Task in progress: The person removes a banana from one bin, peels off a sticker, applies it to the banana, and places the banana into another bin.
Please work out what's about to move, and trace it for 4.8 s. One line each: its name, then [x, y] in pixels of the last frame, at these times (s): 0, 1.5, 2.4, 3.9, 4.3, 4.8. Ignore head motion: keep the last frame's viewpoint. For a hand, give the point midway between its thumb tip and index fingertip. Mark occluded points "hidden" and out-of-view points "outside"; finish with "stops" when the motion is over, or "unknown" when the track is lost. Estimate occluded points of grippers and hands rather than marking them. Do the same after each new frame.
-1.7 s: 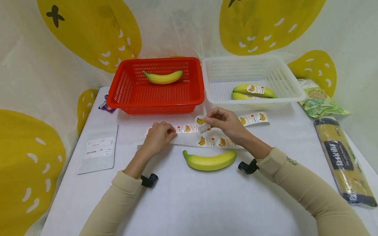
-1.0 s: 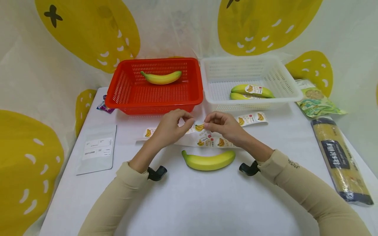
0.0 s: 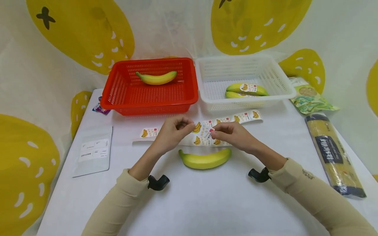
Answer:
banana label sticker: [204, 130] [206, 157] [206, 159] [203, 159] [203, 160] [205, 155]
left hand: [198, 128] [201, 159] [205, 162] [201, 166] [201, 168] [202, 163]
right hand: [216, 136] [220, 159] [216, 160] [302, 90] [297, 93] [297, 93]

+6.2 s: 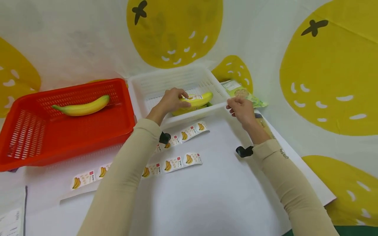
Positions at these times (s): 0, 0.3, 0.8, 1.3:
left hand: [193, 102] [193, 103] [193, 103] [187, 94]

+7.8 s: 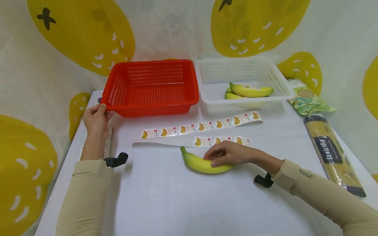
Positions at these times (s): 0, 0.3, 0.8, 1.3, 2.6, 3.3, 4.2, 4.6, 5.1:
banana label sticker: [203, 142] [203, 142] [203, 142] [203, 142] [206, 130] [206, 132] [206, 132] [207, 122] [211, 120]
sticker backing strip: [190, 141] [190, 141] [190, 141] [191, 141] [194, 131] [196, 131] [195, 133] [196, 132] [191, 133]
left hand: [105, 102] [102, 104] [181, 128] [193, 141] [198, 129] [199, 130] [197, 130] [195, 133] [186, 131]
right hand: [212, 164] [212, 163] [212, 163] [212, 164] [213, 123] [207, 128] [209, 126] [214, 115] [218, 114]

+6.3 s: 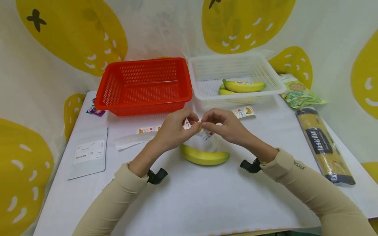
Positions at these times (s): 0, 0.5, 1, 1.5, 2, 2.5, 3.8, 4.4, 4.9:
banana label sticker: [204, 132] [204, 133] [201, 130] [202, 141] [204, 148] [204, 153] stops
left hand: [201, 124] [200, 128] [194, 129] [196, 139] [199, 148] [198, 152] [202, 156] stops
right hand: [206, 125] [206, 127] [217, 129] [213, 149] [217, 155] [217, 160] [211, 157] [213, 157] [271, 91]

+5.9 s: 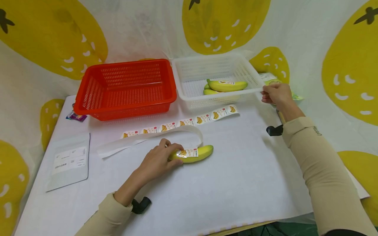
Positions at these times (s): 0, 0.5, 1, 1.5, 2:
yellow banana: [191, 156] [192, 143] [218, 81] [235, 89] [232, 90]
banana label sticker: [188, 153] [187, 140] [213, 79] [233, 88] [230, 85]
left hand: [186, 158] [186, 146] [212, 85] [233, 90] [229, 89]

